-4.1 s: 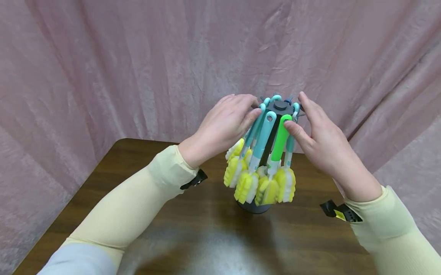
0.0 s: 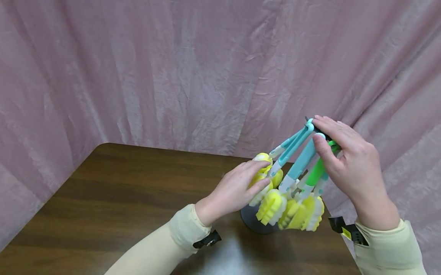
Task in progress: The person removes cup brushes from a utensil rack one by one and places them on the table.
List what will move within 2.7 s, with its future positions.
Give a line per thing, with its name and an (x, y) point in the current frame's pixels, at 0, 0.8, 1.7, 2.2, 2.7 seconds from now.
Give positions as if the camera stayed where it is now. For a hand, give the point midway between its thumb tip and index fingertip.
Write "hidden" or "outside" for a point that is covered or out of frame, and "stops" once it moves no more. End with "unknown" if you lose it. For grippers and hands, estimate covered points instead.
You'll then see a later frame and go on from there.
teal-handled sponge cup brush: (279, 163) (284, 170) (289, 175) (283, 175) (280, 174)
left hand: (267, 172) (276, 175) (284, 182) (277, 181) (271, 183)
right hand: (310, 129) (318, 132) (323, 133) stops

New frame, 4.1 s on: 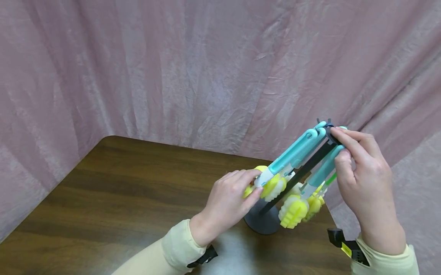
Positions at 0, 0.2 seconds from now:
teal-handled sponge cup brush: (271, 170) (262, 170)

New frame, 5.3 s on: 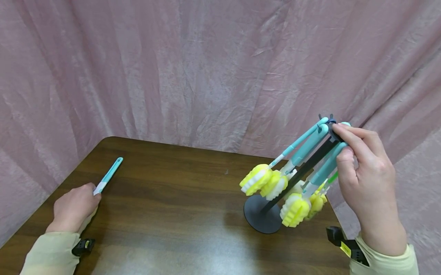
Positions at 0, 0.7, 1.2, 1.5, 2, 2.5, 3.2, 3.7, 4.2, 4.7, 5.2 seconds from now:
teal-handled sponge cup brush: (101, 187) (102, 189) (102, 190) (102, 190) (104, 187) (94, 200) stops
left hand: (95, 197) (95, 199) (95, 198) (99, 196) (108, 181) (140, 177) (177, 181) (203, 184) (228, 184) (241, 181) (252, 176)

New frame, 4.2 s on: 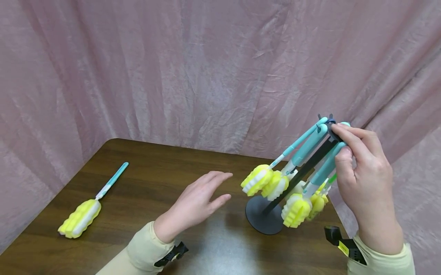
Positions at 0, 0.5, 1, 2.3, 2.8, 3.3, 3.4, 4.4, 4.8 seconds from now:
left hand: (229, 184) (241, 181) (252, 176) (276, 168) (277, 168) (277, 170) (276, 170) (269, 167) (268, 166)

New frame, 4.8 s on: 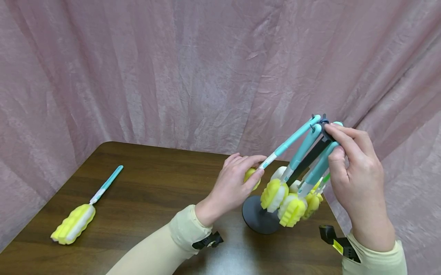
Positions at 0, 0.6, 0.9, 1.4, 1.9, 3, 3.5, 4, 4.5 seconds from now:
teal-handled sponge cup brush: (271, 157) (269, 156) (269, 155) (267, 153) (265, 146) (231, 147) (212, 153) (194, 158) (179, 162)
left hand: (263, 166) (260, 163) (260, 163) (257, 161) (255, 155) (221, 158) (204, 162) (187, 167) (172, 169)

